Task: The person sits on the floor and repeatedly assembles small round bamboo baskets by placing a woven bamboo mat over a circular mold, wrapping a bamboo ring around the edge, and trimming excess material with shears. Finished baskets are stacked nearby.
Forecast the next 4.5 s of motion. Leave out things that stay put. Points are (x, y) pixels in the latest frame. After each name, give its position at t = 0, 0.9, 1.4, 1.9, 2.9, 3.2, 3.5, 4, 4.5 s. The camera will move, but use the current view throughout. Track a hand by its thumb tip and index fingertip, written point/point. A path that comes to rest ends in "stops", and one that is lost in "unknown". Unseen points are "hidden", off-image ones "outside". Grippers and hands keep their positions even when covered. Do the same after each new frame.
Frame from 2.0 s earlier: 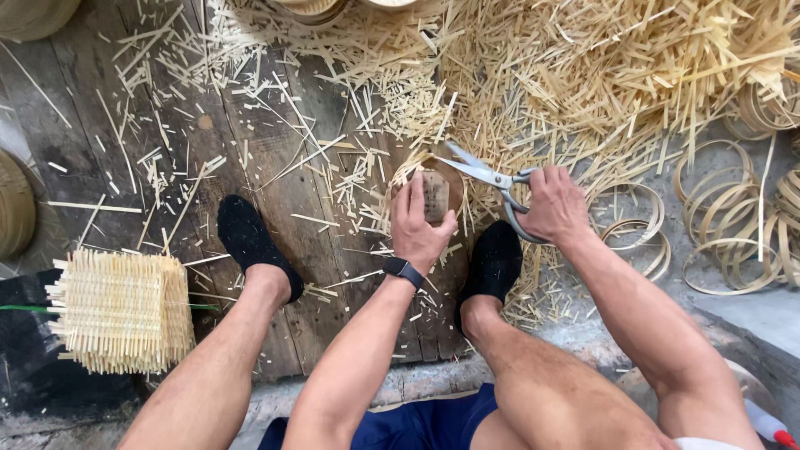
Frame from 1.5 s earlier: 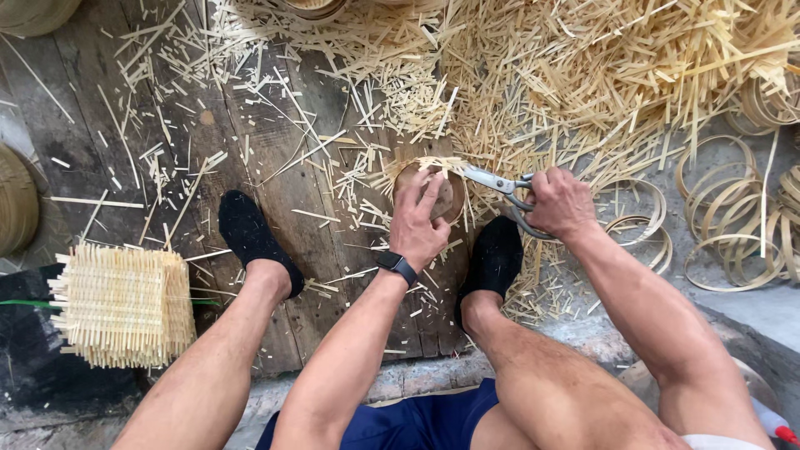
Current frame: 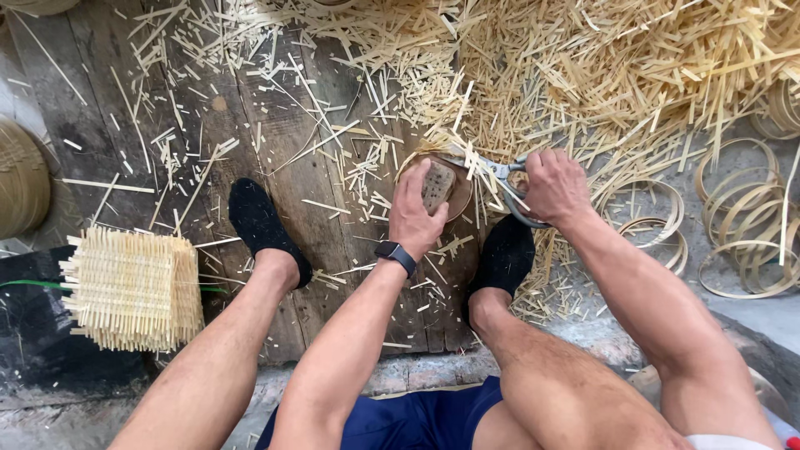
large metal shears: (502, 172) (505, 172) (497, 173) (552, 149) (569, 128) stops
round wooden mold with block handle: (436, 186) (434, 186) (438, 185) (436, 187) (436, 184) (435, 186) (448, 212) (456, 213) (473, 210)
small round bamboo basket: (434, 186) (429, 186) (433, 186) (431, 186) (439, 180) (437, 181) (440, 178) (453, 172) outside
left hand: (444, 205)/(424, 159) (427, 212)/(448, 175) (445, 216)/(458, 187) (424, 171)/(397, 144) (412, 191)/(420, 185) (413, 191)/(420, 187) (420, 188)/(420, 168) (434, 168)/(444, 159) (326, 94)/(316, 98)
right hand: (531, 178)/(541, 171) (525, 181)/(541, 173) (512, 192)/(534, 171) (551, 177)/(574, 175) (474, 183)/(468, 188) (467, 185)/(466, 188) (499, 164)/(527, 148) (448, 213)/(460, 200) (489, 212)/(478, 207)

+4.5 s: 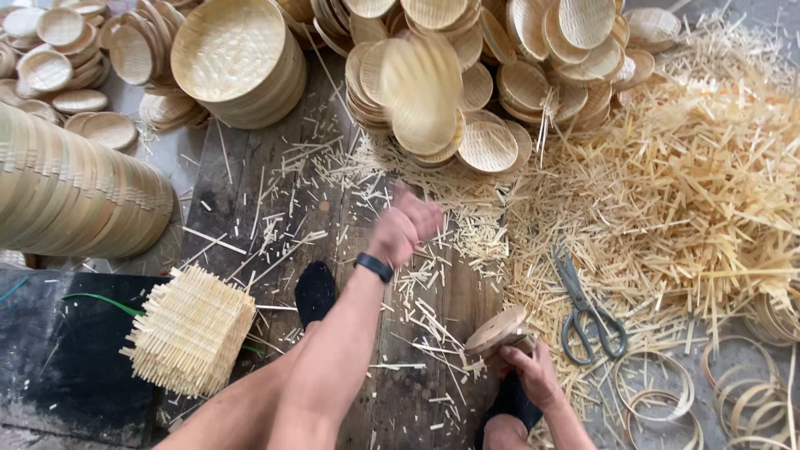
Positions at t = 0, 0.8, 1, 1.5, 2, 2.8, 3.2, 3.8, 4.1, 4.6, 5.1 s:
round wooden mold with block handle: (499, 331) (450, 318) (441, 315) (441, 315) (441, 315) (441, 315) hidden hidden hidden hidden hidden
woven bamboo mat (basket body): hidden hidden hidden hidden hidden (258, 216) (451, 313) (451, 315) (454, 309) stops
stack of woven bamboo mats: (191, 329) (191, 329) (190, 323) (237, 256) (252, 250) (260, 255) stops
left hand: (411, 226)/(403, 227) (272, 319)/(199, 268) (244, 357)/(177, 312) (278, 281)/(275, 253) (250, 262)/(248, 265) (227, 238)/(231, 243) (418, 302)/(414, 297) (425, 316)/(418, 301) (426, 310)/(418, 298) (428, 306)/(399, 278) (407, 293)/(393, 272)
right hand: (509, 350)/(498, 346) (495, 330)/(487, 331) (492, 336)/(485, 337) (500, 331)/(491, 339) (495, 331)/(486, 340) (510, 330)/(502, 327) (487, 322)/(490, 317) (482, 323)/(487, 318) (487, 324)/(492, 320) (592, 354)/(610, 355) (669, 433)/(669, 427)

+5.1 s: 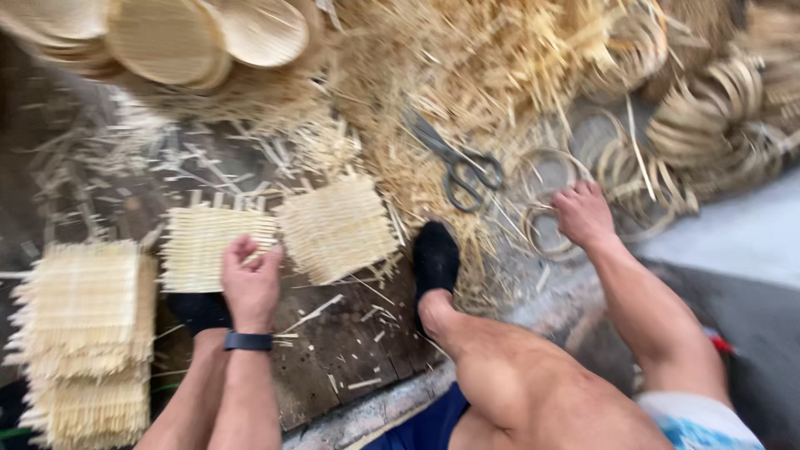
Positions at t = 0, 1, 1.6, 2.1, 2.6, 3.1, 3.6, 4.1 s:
thin bamboo ring: (554, 188) (381, 329) (302, 250) (324, 266) (337, 234) (342, 232) stops
left hand: (276, 250)/(248, 238) (283, 225)/(317, 294) (218, 233)/(244, 242) (277, 225)/(278, 246) (297, 231)/(294, 230) (306, 237)/(302, 234) stops
right hand: (556, 214)/(555, 209) (340, 299)/(318, 292) (339, 179)/(317, 201) (331, 205)/(353, 234) (366, 211)/(368, 203) (369, 211)/(373, 207) stops

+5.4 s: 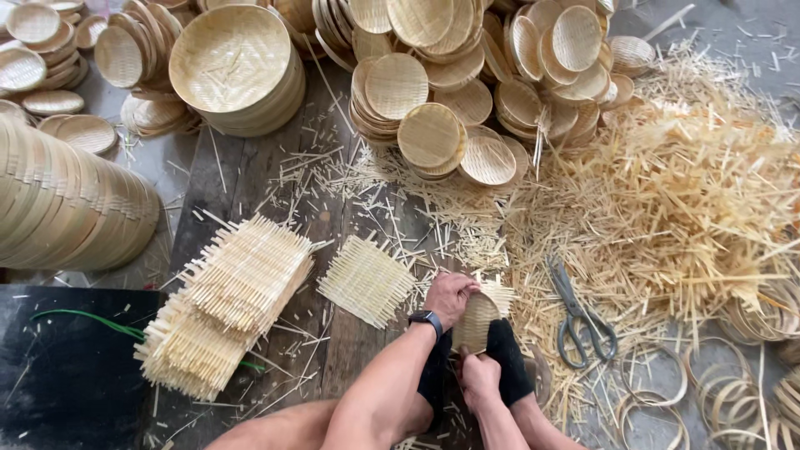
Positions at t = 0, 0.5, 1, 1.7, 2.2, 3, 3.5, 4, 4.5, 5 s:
large metal shears: (575, 312) (575, 312) (575, 312) (575, 312) (575, 312) (575, 312) (575, 312) (575, 312) (575, 314) (566, 326)
woven bamboo mat (basket body): (476, 318) (474, 312) (477, 309) (485, 314) (495, 318) (488, 307) (466, 312) (479, 311) (509, 315) (516, 280)
thin bamboo ring: (474, 321) (472, 316) (474, 316) (473, 324) (473, 324) (466, 322) (454, 325) (465, 312) (480, 317) (482, 296)
left hand: (471, 281)/(476, 283) (470, 277)/(474, 280) (475, 276)/(470, 279) (453, 297)/(451, 297) (448, 294)/(443, 295) (438, 297)/(431, 301) (425, 302)/(426, 306) (454, 280)/(435, 255) (454, 340)/(465, 335) (484, 326)/(491, 293)
right hand: (463, 341)/(460, 351) (461, 342)/(457, 349) (494, 296)/(498, 308) (468, 285)/(474, 285) (461, 292)/(458, 282) (453, 289)/(455, 278) (437, 288)/(446, 287) (517, 275)/(507, 267) (581, 349)/(597, 336) (553, 367)/(555, 357)

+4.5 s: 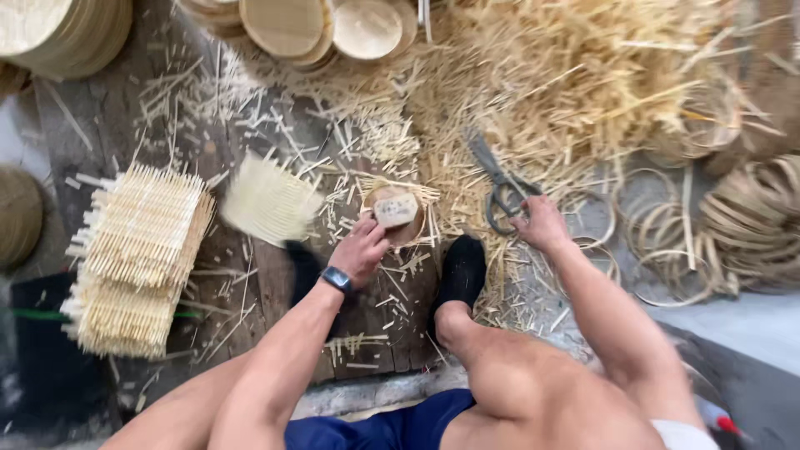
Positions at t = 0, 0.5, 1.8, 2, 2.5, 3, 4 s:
large metal shears: (500, 181) (492, 196) (471, 195) (479, 207) (458, 194) (453, 195) (462, 193)
round wooden mold with block handle: (396, 212) (392, 197) (406, 199) (404, 202) (408, 204) (408, 209) (402, 205)
woven bamboo mat (basket body): (396, 212) (393, 188) (405, 199) (403, 201) (406, 203) (404, 206) (399, 204)
thin bamboo ring: (396, 216) (391, 194) (405, 201) (403, 203) (406, 206) (405, 209) (399, 205)
left hand: (375, 248)/(384, 240) (403, 224)/(396, 189) (421, 214)/(386, 185) (420, 213)/(386, 185) (409, 223)/(399, 183) (396, 226)/(416, 192) (422, 223)/(395, 185)
right hand: (513, 215)/(527, 197) (487, 241)/(490, 230) (479, 222)/(505, 197) (479, 226)/(505, 205) (476, 218)/(495, 197) (477, 209)/(492, 198) (478, 206)/(496, 194)

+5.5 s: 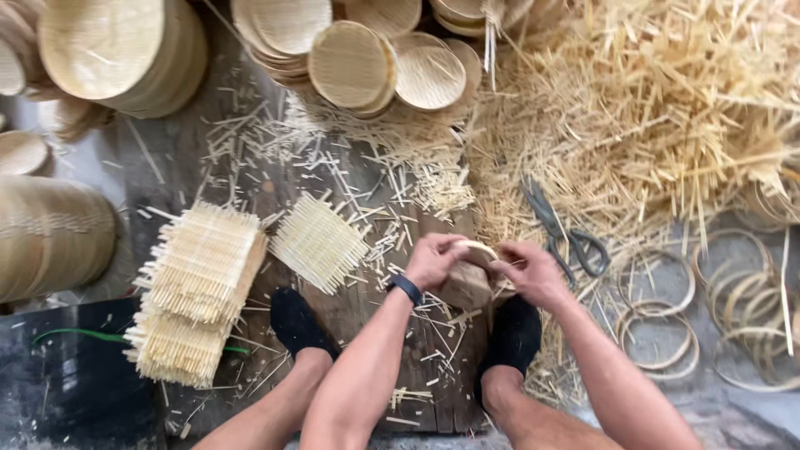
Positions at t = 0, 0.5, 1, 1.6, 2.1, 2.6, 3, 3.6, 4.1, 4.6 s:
round wooden mold with block handle: (466, 283) (463, 279) (457, 277) (456, 277) (452, 260) (466, 266) (449, 257) (461, 270) hidden hidden
woven bamboo mat (basket body): (472, 256) (462, 259) (456, 258) (453, 262) (451, 241) (463, 251) (445, 236) (459, 258) (454, 251) (452, 266)
thin bamboo ring: (472, 254) (462, 257) (456, 257) (453, 262) (451, 241) (463, 251) (445, 236) (459, 258) (455, 253) (452, 266)
left hand: (464, 250)/(466, 240) (455, 251)/(457, 243) (447, 260)/(452, 247) (449, 264)/(455, 252) (431, 245)/(434, 232) (457, 261)/(462, 243) (436, 245)/(435, 226) (454, 258)/(455, 251) (460, 267)/(450, 249) (465, 265)/(444, 231)
right hand: (501, 263)/(506, 247) (476, 263)/(481, 252) (471, 257)/(464, 244) (466, 268)/(463, 251) (478, 251)/(473, 239) (475, 248)/(477, 239) (477, 247)/(473, 235) (471, 256)/(468, 250) (480, 248)/(478, 233) (462, 267)/(473, 258)

